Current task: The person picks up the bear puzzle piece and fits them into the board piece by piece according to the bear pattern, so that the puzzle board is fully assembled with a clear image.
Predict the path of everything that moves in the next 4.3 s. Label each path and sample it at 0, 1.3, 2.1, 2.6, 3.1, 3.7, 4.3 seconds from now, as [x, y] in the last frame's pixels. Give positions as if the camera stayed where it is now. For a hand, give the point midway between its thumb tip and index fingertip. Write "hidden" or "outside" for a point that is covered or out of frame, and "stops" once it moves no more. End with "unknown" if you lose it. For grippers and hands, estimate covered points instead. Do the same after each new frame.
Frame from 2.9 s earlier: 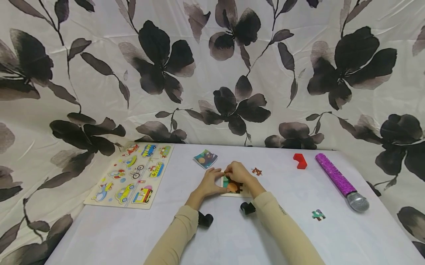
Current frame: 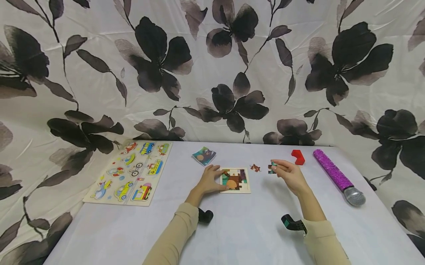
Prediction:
teal and dark green puzzle piece: [273, 169] [244, 184] stops
reddish brown puzzle piece: [256, 168] [256, 168] [256, 168] [256, 168] [256, 168] [254, 166] [235, 169]
right hand: [265, 164] [235, 184] [236, 185] [236, 185] [239, 180] [246, 164] [226, 168]

